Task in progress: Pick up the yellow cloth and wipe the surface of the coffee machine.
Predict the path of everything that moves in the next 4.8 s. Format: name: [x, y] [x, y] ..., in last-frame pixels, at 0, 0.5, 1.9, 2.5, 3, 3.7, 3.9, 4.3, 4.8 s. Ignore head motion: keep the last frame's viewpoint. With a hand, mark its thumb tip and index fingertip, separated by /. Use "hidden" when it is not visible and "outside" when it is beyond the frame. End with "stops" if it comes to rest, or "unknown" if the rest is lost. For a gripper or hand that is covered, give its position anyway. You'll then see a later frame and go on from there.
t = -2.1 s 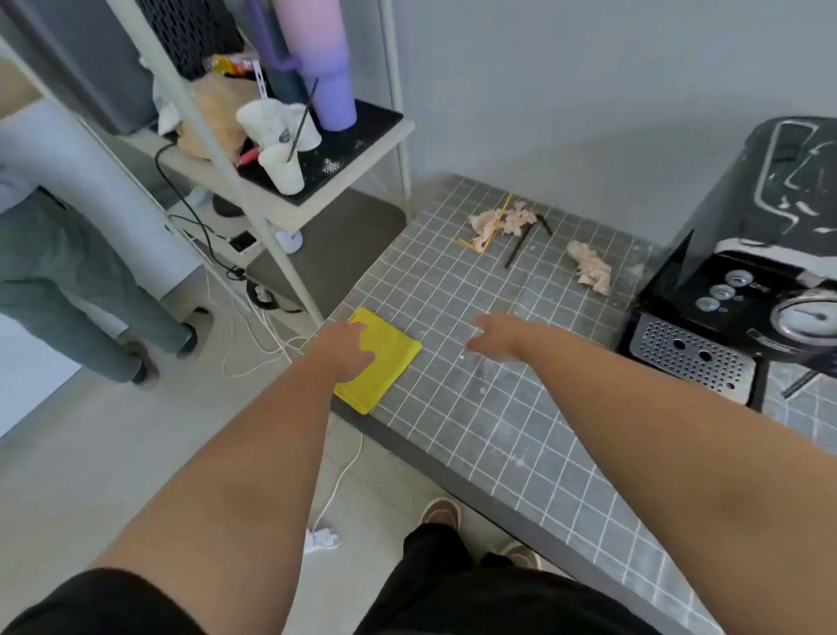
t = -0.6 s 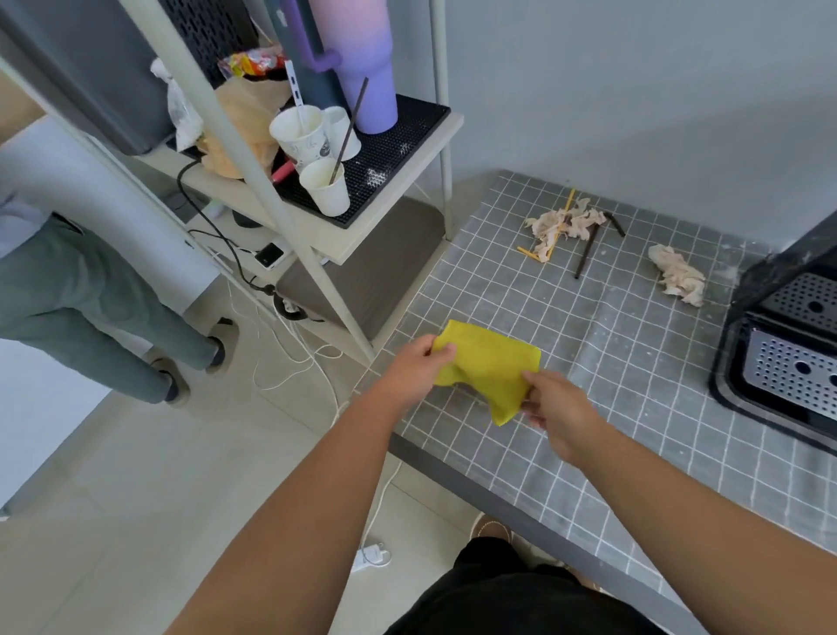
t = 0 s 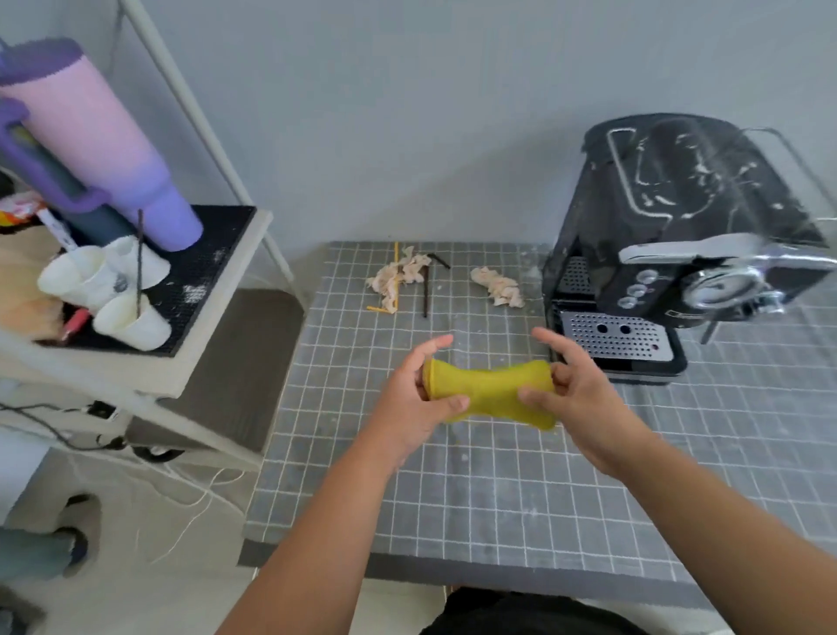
yellow cloth: [492, 391] [650, 340] [674, 178] [671, 137] [742, 163] [729, 176] [757, 137] [726, 182] [778, 174]
left hand: [469, 405]/[455, 337] [624, 319]/[603, 318] [655, 109]/[635, 124] [666, 95]/[648, 142] [666, 94]/[638, 130] [668, 93]/[642, 136] [668, 93]/[656, 134] [667, 92]/[639, 128] [676, 90]/[646, 143]
right hand: [517, 396]/[528, 333] [709, 334]/[725, 329] [690, 180]/[671, 172] [673, 136]/[655, 129] [741, 144]/[722, 149] [713, 125]/[689, 134] [755, 88]/[751, 112] [707, 131]/[679, 133] [749, 134]/[738, 155]

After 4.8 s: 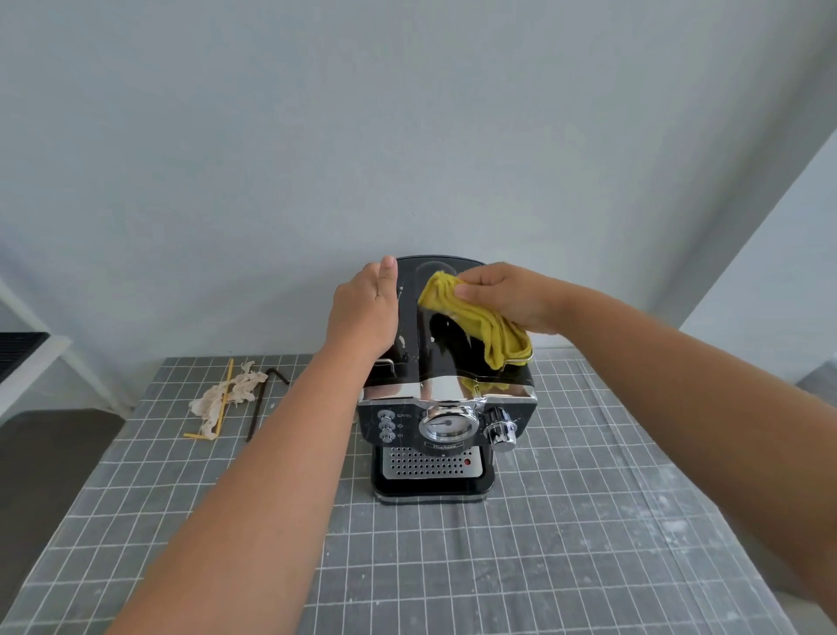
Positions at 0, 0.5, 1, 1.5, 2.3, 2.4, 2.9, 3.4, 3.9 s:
yellow cloth: [480, 321] [432, 335] [443, 315] [404, 350] [403, 354] [407, 353] [444, 378] [440, 326] [473, 388]
left hand: [387, 254]/[391, 289] [375, 255]/[385, 272] [368, 261]/[387, 281] [356, 258]/[376, 259] [367, 291]/[369, 267] [367, 292]/[369, 267] [363, 295]/[382, 283] [363, 293]/[372, 279] [365, 289]/[367, 270]
right hand: [451, 289]/[445, 306] [411, 314]/[411, 315] [409, 291]/[418, 298] [400, 350]/[391, 351] [407, 349]/[385, 350] [413, 351]/[398, 352] [449, 365]/[423, 371] [450, 319]/[436, 317] [481, 370]/[456, 370]

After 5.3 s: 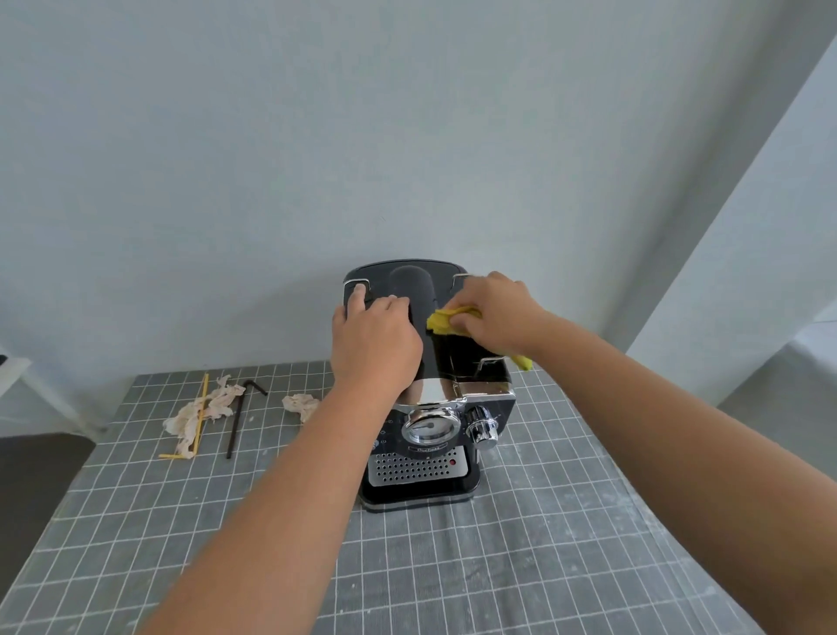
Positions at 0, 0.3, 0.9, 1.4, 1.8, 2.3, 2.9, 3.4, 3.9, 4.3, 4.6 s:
yellow cloth: [455, 325] [479, 354] [449, 301] [559, 300] [488, 304] [504, 352] [547, 418] [497, 358] [503, 362] [555, 384] [514, 305]
left hand: [397, 317]/[401, 295] [400, 314]/[402, 292] [400, 315]/[403, 293] [408, 310]/[410, 288] [426, 299]/[434, 286] [427, 308]/[441, 303] [423, 309]/[437, 304] [418, 311]/[434, 306] [421, 310]/[438, 307] stops
right hand: [453, 313]/[438, 310] [463, 339]/[449, 335] [471, 289]/[467, 297] [563, 268]/[550, 273] [487, 290]/[476, 286] [514, 356]/[489, 342] [547, 390]/[532, 381] [516, 368]/[506, 363] [518, 366]/[523, 358] [571, 369]/[577, 350] [522, 301]/[514, 281]

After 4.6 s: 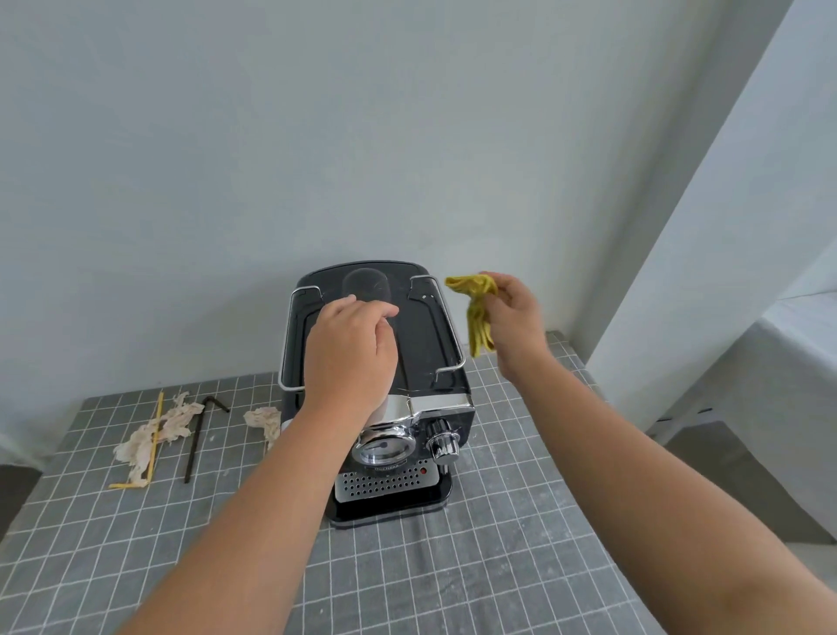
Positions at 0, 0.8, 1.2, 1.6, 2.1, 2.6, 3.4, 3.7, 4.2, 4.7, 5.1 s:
yellow cloth: [476, 306] [442, 319] [462, 373] [492, 434] [562, 427] [499, 435] [385, 404] [410, 401] [398, 367] [353, 308] [339, 285]
left hand: [373, 317]/[391, 312] [374, 316]/[392, 308] [371, 317]/[391, 308] [372, 314]/[392, 306] [578, 455]/[557, 394] [409, 390]/[424, 394] [340, 388]/[335, 339] [339, 384]/[329, 377] [316, 334]/[319, 326] [292, 308]/[295, 282] [293, 319]/[293, 286]
right hand: [484, 301]/[474, 281] [469, 330]/[433, 313] [478, 378]/[453, 367] [499, 407]/[478, 405] [577, 375]/[527, 364] [562, 368]/[521, 378] [433, 399]/[431, 387] [448, 371]/[443, 359] [359, 407]/[343, 376] [337, 319]/[323, 306] [350, 273]/[343, 276]

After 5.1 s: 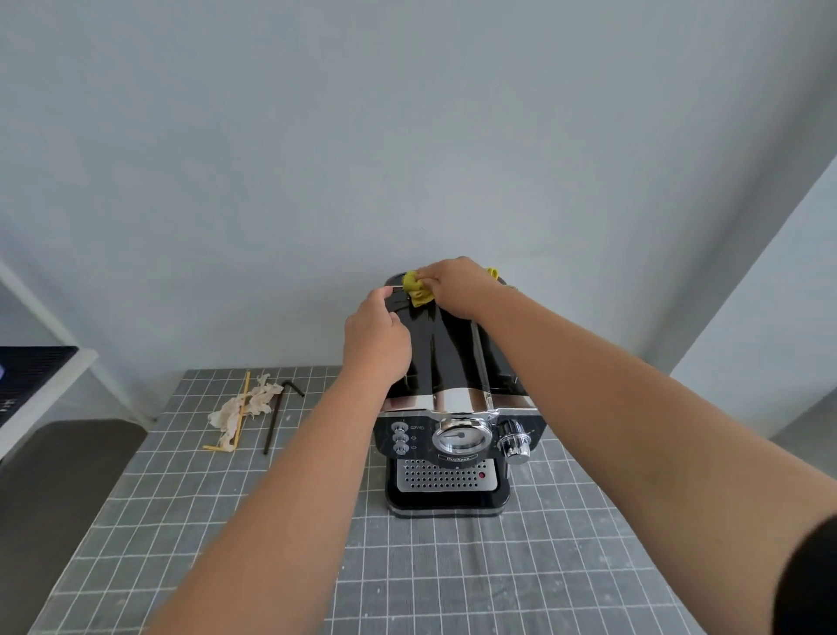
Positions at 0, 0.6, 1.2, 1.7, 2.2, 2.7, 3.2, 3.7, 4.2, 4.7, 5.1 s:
yellow cloth: [425, 287] [447, 336] [485, 313] [493, 320] [492, 331] [453, 285] [453, 296] [473, 371] [538, 396] [561, 429] [485, 376]
left hand: [386, 313]/[387, 284] [382, 307]/[384, 286] [384, 309]/[386, 286] [383, 308]/[387, 286] [382, 308]/[387, 288] [377, 309]/[379, 286] [377, 303]/[375, 287] [383, 291]/[383, 291] stops
right hand: [437, 277]/[428, 280] [450, 352]/[429, 326] [499, 349]/[492, 341] [509, 352]/[503, 338] [470, 343]/[475, 337] [421, 299]/[415, 290] [402, 317]/[391, 297] [441, 415]/[415, 375] [527, 445]/[505, 401] [560, 426]/[543, 407] [513, 401]/[495, 368]

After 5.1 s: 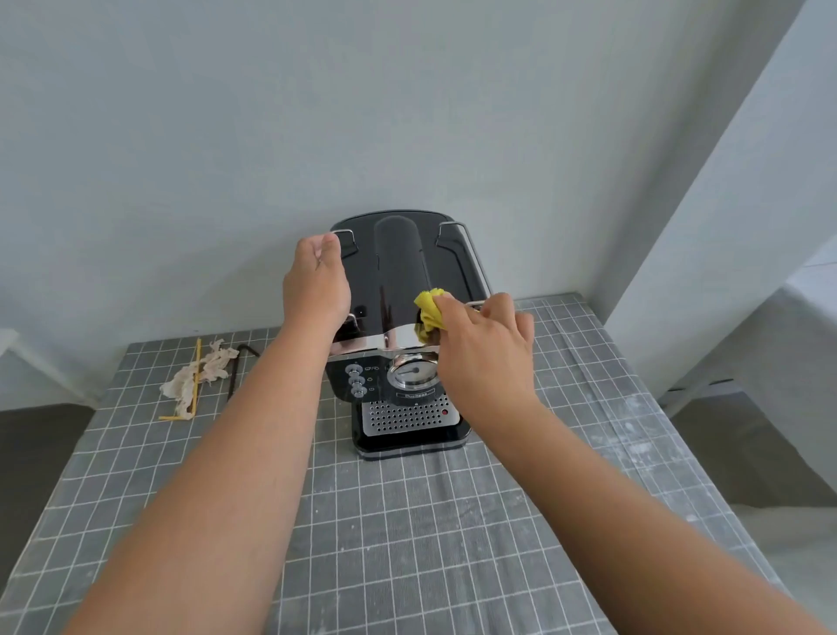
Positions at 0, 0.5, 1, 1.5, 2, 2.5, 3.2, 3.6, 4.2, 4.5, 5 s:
yellow cloth: [433, 312] [426, 311] [487, 321] [515, 301] [513, 335] [484, 307] [415, 315] [373, 301] [356, 302] [381, 289] [368, 256]
left hand: [327, 235]/[329, 241] [328, 234]/[332, 243] [327, 234]/[329, 243] [327, 234]/[330, 245] [327, 238]/[330, 246] [328, 236]/[333, 247] [322, 240]/[324, 236] [311, 259]/[323, 247] [314, 241]/[321, 236] [326, 255]/[346, 256] [309, 253]/[296, 240]
right hand: [461, 333]/[442, 303] [442, 330]/[430, 308] [513, 327]/[479, 303] [542, 311]/[512, 285] [538, 338]/[507, 315] [519, 324]/[485, 301] [432, 326]/[419, 306] [378, 287]/[339, 298] [385, 287]/[336, 309] [413, 274]/[367, 298] [371, 262]/[322, 273]

